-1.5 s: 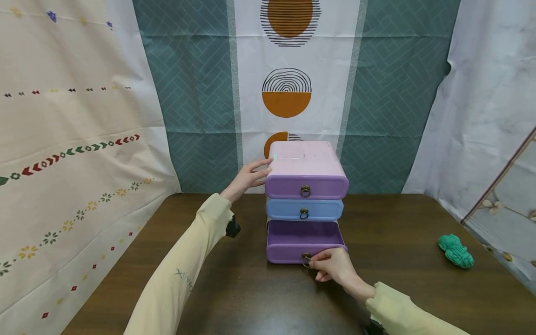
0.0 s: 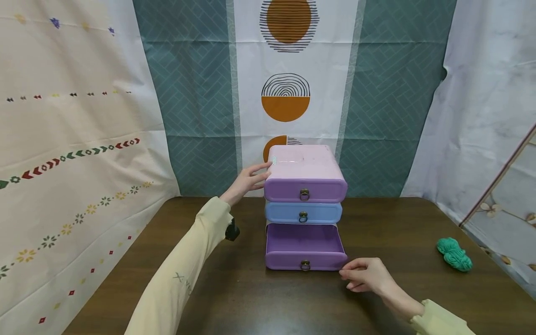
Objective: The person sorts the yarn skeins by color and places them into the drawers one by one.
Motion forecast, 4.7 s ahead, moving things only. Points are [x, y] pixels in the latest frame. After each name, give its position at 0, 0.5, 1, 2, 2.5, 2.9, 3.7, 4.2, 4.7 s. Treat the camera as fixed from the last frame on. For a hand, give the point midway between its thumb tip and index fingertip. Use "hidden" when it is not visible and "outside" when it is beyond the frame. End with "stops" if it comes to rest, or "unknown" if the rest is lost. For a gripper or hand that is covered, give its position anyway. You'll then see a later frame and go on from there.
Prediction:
green yarn skein: [454, 254] [454, 254] [454, 254] [454, 254] [452, 253] [438, 242] [374, 227] [339, 229] [317, 238]
right hand: [338, 272] [363, 252] [406, 240] [458, 249] [459, 250] [442, 240] [379, 225] [344, 227] [318, 234]

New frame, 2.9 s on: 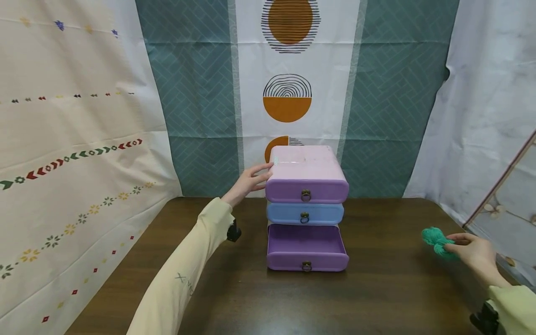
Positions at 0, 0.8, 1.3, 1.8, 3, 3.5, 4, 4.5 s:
green yarn skein: [441, 243] [376, 228] [341, 230] [318, 239] [318, 246] stops
right hand: [445, 241] [381, 226] [346, 228] [320, 234] [316, 232] [316, 252] [313, 268] [309, 271]

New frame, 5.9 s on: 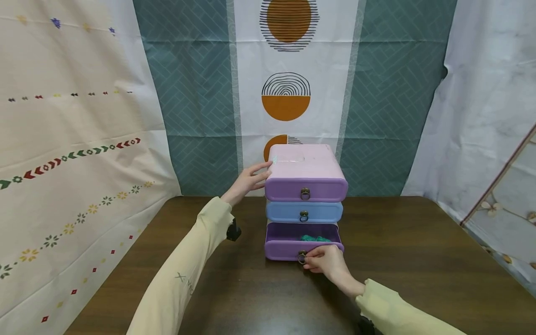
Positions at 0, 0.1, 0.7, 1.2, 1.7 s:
purple drawer with ring pull: [303, 244] [303, 242] [302, 235] [302, 231] [301, 230]
right hand: [302, 259] [303, 256] [301, 246] [301, 239] [301, 236]

